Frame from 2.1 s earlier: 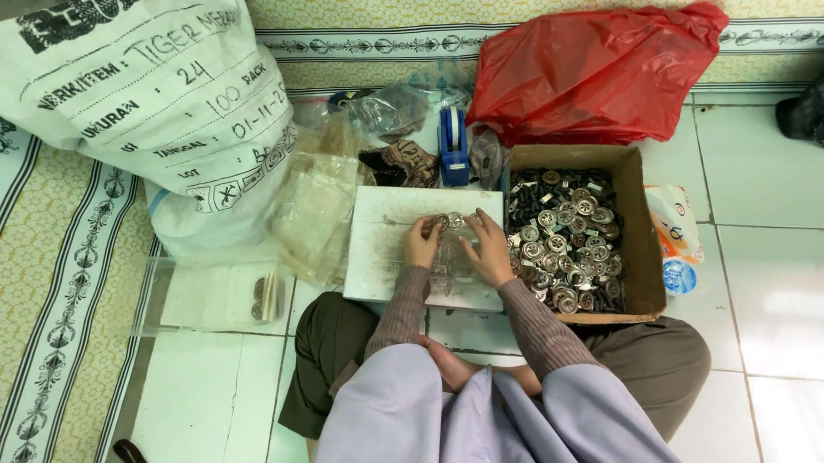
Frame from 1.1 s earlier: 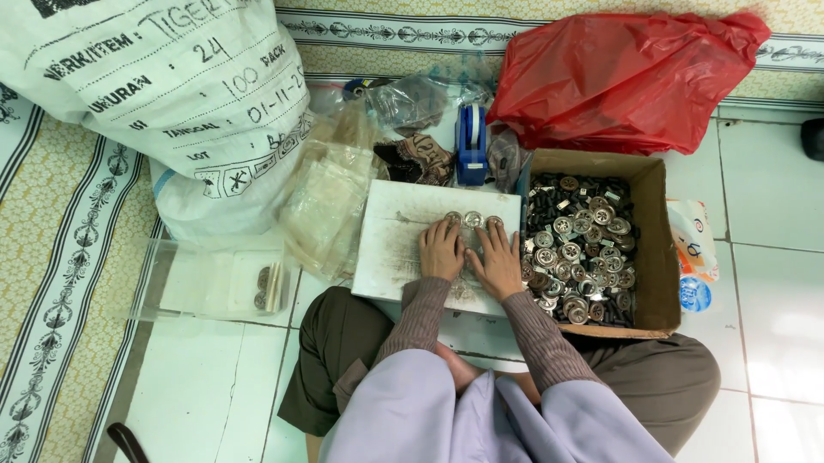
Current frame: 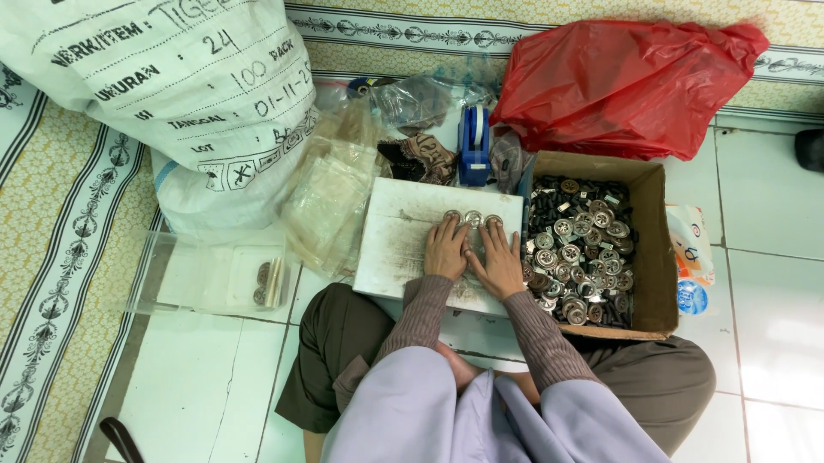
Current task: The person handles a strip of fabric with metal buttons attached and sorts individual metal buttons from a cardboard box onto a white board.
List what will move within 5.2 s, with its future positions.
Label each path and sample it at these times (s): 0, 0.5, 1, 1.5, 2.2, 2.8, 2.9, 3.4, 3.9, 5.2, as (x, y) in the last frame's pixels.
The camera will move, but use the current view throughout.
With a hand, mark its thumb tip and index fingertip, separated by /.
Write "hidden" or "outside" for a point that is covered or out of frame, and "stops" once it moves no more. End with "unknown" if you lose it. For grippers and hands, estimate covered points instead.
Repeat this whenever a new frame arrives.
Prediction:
round silver metal button: hidden hidden hidden hidden hidden (565, 257) (550, 252) (492, 245) (495, 235) (491, 226)
left hand: (466, 238)/(468, 224) (510, 242)/(515, 233) (538, 286)/(552, 260) (529, 281)/(535, 262) (555, 268)/(560, 264) (552, 260)/(559, 258) (532, 256)/(539, 253) (475, 249)/(477, 233) (481, 251)/(477, 226) (545, 250)/(548, 224)
right hand: (465, 252)/(480, 226) (555, 246)/(555, 237) (538, 289)/(552, 265) (561, 274)/(564, 258) (580, 263)/(586, 253) (572, 263)/(571, 255) (557, 259)/(558, 250) (500, 249)/(498, 247) (503, 242)/(500, 240) (549, 268)/(570, 248)

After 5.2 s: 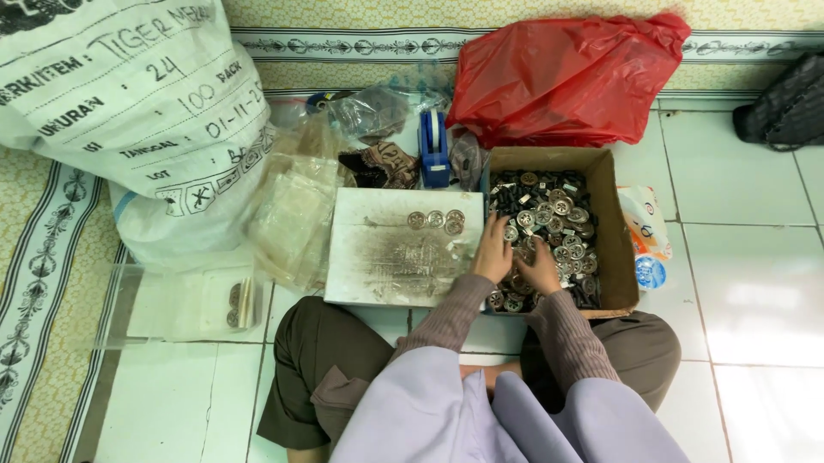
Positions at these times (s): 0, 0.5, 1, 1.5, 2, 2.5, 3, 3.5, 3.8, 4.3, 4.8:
round silver metal button: hidden hidden hidden hidden (514, 251) (516, 245) (442, 227) (430, 230) stops
left hand: (507, 240)/(507, 215) (496, 267)/(499, 252) (506, 253)/(504, 229) (521, 247)/(516, 233) (521, 247)/(516, 239) (521, 244)/(516, 242) (443, 230)/(436, 226) (433, 230)/(421, 221) (433, 236)/(427, 227) (436, 235)/(430, 222) (419, 228)/(413, 213)
right hand: (515, 258)/(533, 236) (513, 266)/(516, 257) (526, 250)/(537, 238) (522, 251)/(523, 244) (526, 248)/(525, 245) (523, 245)/(521, 246) (462, 231)/(465, 217) (438, 253)/(444, 229) (437, 253)/(444, 225) (435, 252)/(443, 226) (513, 238)/(525, 223)

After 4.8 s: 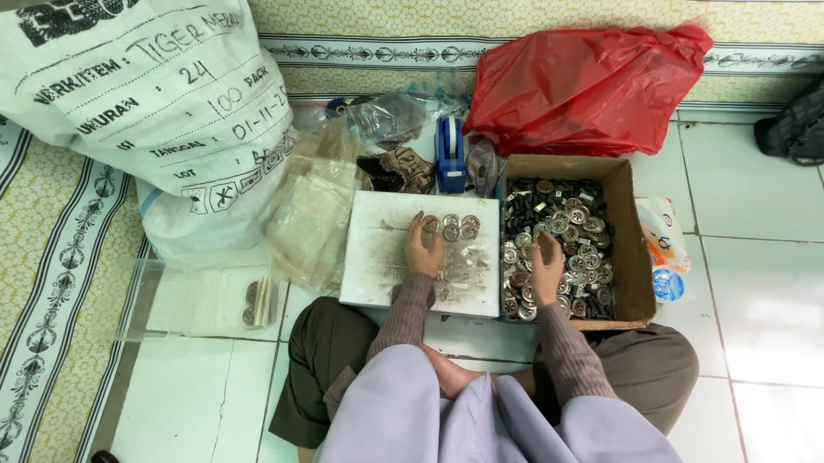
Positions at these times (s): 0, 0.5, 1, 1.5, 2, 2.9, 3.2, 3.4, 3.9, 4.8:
round silver metal button: hidden hidden hidden hidden (535, 257) (515, 249) (439, 232) (431, 233) hidden hidden
left hand: (438, 230)/(432, 215) (528, 293)/(527, 257) (515, 287)/(519, 271) (541, 283)/(539, 269) (537, 259)/(533, 270) (510, 251)/(510, 242) (440, 231)/(433, 227) (435, 231)/(427, 225) (439, 238)/(438, 224) (453, 238)/(450, 220)
right hand: (531, 243)/(543, 230) (529, 295)/(544, 261) (532, 284)/(544, 263) (555, 260)/(552, 255) (562, 262)/(557, 249) (521, 254)/(521, 244) (466, 247)/(467, 228) (450, 253)/(454, 233) (448, 255)/(456, 230) (522, 257)/(523, 237)

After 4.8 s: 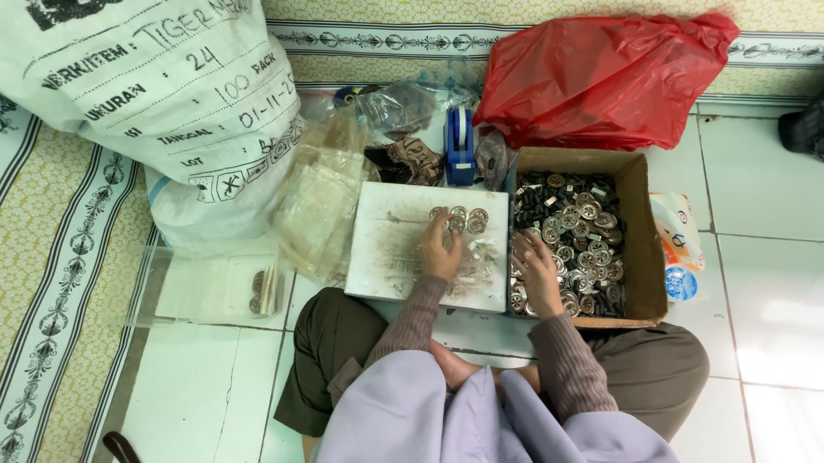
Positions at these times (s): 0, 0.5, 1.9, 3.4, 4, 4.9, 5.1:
round silver metal button: hidden hidden hidden (554, 260) (551, 256) (474, 236) (477, 234)
left hand: (456, 230)/(453, 212) (533, 293)/(533, 260) (543, 252)/(542, 251) (531, 244)/(532, 239) (553, 255)/(552, 250) (461, 236)/(454, 222) (461, 237)/(458, 222)
right hand: (524, 251)/(526, 230) (537, 294)/(547, 259) (552, 258)/(557, 247) (560, 266)/(561, 249) (556, 260)/(555, 253) (481, 238)/(480, 231) (484, 237)/(481, 231)

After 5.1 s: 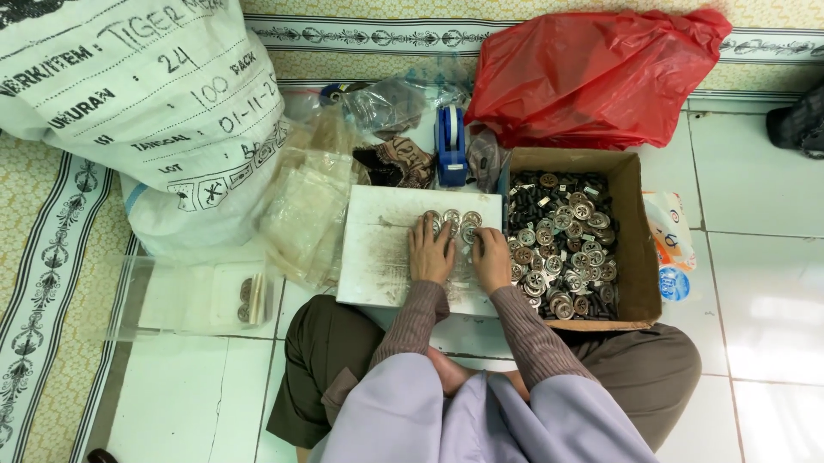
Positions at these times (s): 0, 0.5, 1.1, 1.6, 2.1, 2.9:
left hand: (453, 238)/(450, 222) (453, 238)/(451, 217) (450, 237)/(447, 213) (529, 260)/(539, 237) (514, 277)/(523, 256) (529, 246)/(521, 231)
right hand: (477, 239)/(474, 232) (472, 240)/(467, 221) (494, 232)/(493, 211) (518, 286)/(537, 255) (532, 273)/(532, 256) (560, 251)/(557, 240)

